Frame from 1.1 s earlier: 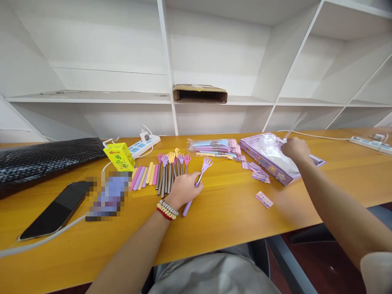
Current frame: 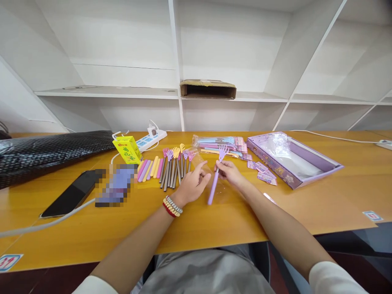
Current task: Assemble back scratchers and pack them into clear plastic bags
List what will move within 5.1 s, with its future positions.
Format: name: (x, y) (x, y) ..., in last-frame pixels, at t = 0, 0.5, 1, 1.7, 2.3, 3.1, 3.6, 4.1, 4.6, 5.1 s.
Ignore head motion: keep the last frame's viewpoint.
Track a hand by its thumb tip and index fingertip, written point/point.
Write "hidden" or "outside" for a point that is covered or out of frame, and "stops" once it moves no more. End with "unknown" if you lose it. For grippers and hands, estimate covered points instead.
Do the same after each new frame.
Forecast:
purple back scratcher: (217, 174) (231, 177) (222, 174) (222, 170) (221, 172) (217, 174) (218, 173) (212, 169) (200, 164) (196, 166)
clear plastic bag: (211, 176) (207, 175) (204, 169) (200, 147) (198, 158) (185, 157) (188, 156) (186, 156) (180, 154) (183, 153)
left hand: (210, 177)/(209, 163) (214, 190)/(212, 175) (210, 183)/(208, 171) (203, 169)/(200, 159) (201, 165)/(197, 161) (192, 158)/(194, 161) (196, 161)/(198, 163) (196, 161)/(195, 161) (189, 158)/(187, 158) (201, 168)/(201, 167)
right hand: (216, 162)/(215, 171) (217, 177)/(227, 182) (215, 176)/(215, 178) (212, 168)/(213, 171) (211, 172)/(213, 175) (210, 175)/(214, 180) (210, 174)/(214, 179) (210, 176)/(212, 176) (217, 174)/(215, 173) (210, 182)/(205, 168)

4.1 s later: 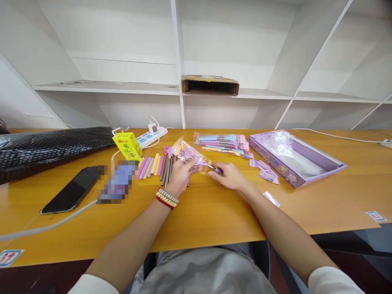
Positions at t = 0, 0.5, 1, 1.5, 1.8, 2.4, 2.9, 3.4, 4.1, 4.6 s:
purple back scratcher: (214, 167) (201, 162) (197, 164) (192, 161) (192, 162) (191, 161) (191, 162) (190, 162) (194, 158) (195, 156)
clear plastic bag: (188, 154) (182, 152) (185, 151) (179, 151) (183, 157) (189, 158) (191, 162) (190, 161) (192, 156) (191, 152)
left hand: (198, 159)/(197, 159) (191, 156)/(189, 156) (203, 166)/(203, 165) (190, 154)/(189, 154) (186, 153)/(186, 155) (200, 160)/(198, 163) (199, 160)/(197, 163) (197, 159)/(196, 162) (199, 160)/(199, 162) (206, 170)/(202, 160)
right hand: (212, 174)/(213, 174) (219, 172)/(216, 171) (212, 180)/(207, 166) (212, 176)/(210, 174) (217, 181)/(208, 167) (208, 187)/(206, 170) (208, 184)/(206, 165) (212, 185)/(206, 168) (209, 180)/(212, 179) (211, 171)/(216, 172)

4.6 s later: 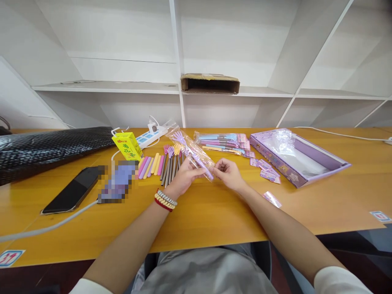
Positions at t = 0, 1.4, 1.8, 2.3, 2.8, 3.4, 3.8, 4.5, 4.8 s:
purple back scratcher: (195, 155) (206, 158) (206, 158) (209, 160) (209, 154) (210, 155) (210, 160) (220, 163) (219, 164)
clear plastic bag: (191, 151) (205, 156) (205, 155) (209, 156) (208, 151) (209, 154) (210, 160) (220, 160) (219, 162)
left hand: (206, 169)/(202, 159) (212, 178)/(206, 175) (212, 177)/(205, 175) (214, 174)/(213, 173) (212, 172)/(209, 177) (212, 173)/(209, 176) (211, 174)/(209, 176) (209, 175)/(210, 173) (210, 173)/(208, 172)
right hand: (211, 170)/(216, 171) (210, 175)/(209, 186) (209, 175)/(210, 186) (211, 172)/(213, 182) (210, 173)/(218, 183) (210, 173)/(213, 183) (210, 175)/(217, 184) (229, 151)/(231, 155) (230, 151)/(232, 155)

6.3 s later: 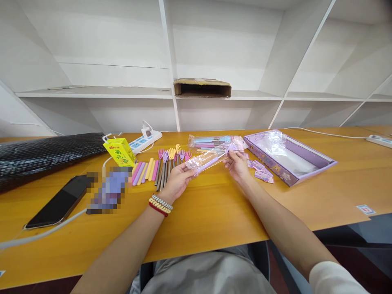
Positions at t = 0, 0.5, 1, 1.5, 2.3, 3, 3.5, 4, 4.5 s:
purple back scratcher: (213, 161) (212, 163) (205, 153) (201, 159) stops
clear plastic bag: (214, 158) (214, 159) (208, 148) (204, 156) stops
small purple label card: hidden hidden hidden (246, 161) (237, 152) (235, 155) (234, 157) (231, 157) (234, 154)
left hand: (199, 171)/(198, 162) (201, 175)/(201, 169) (190, 165)/(188, 162) (188, 166)/(184, 164) (185, 162)/(183, 161) (185, 161)/(181, 160) (183, 160)/(180, 159) (189, 162)/(186, 161) (186, 160)/(183, 158)
right hand: (230, 151)/(231, 154) (226, 153)/(228, 156) (230, 159)/(227, 157) (244, 164)/(253, 162) (230, 154)/(231, 156) (231, 159)/(233, 160) (234, 155)/(233, 159) (227, 159)/(229, 164) (232, 156)/(235, 160)

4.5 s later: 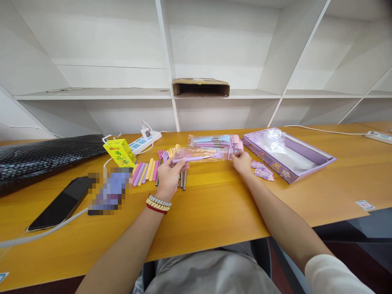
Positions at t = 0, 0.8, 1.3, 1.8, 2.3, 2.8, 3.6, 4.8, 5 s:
small purple label card: (234, 153) (234, 153) (235, 153) (235, 151) (231, 155) (230, 161) (232, 156) stops
right hand: (232, 155)/(234, 158) (232, 153)/(238, 151) (232, 152)/(235, 150) (233, 151)/(238, 149) (230, 157)/(228, 152) (229, 162)/(228, 157) (232, 156)/(233, 152) stops

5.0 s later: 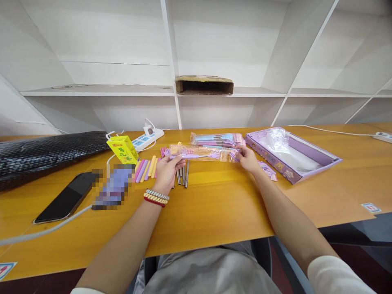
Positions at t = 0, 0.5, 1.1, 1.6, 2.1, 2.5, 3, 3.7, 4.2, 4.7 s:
right hand: (237, 154)/(234, 150) (237, 152)/(240, 150) (239, 150)/(244, 146) (238, 151)/(245, 145) (238, 152)/(236, 148) (237, 152)/(237, 143) (236, 151)/(240, 145) (235, 151)/(238, 148) (233, 160)/(232, 152) (234, 160)/(231, 156)

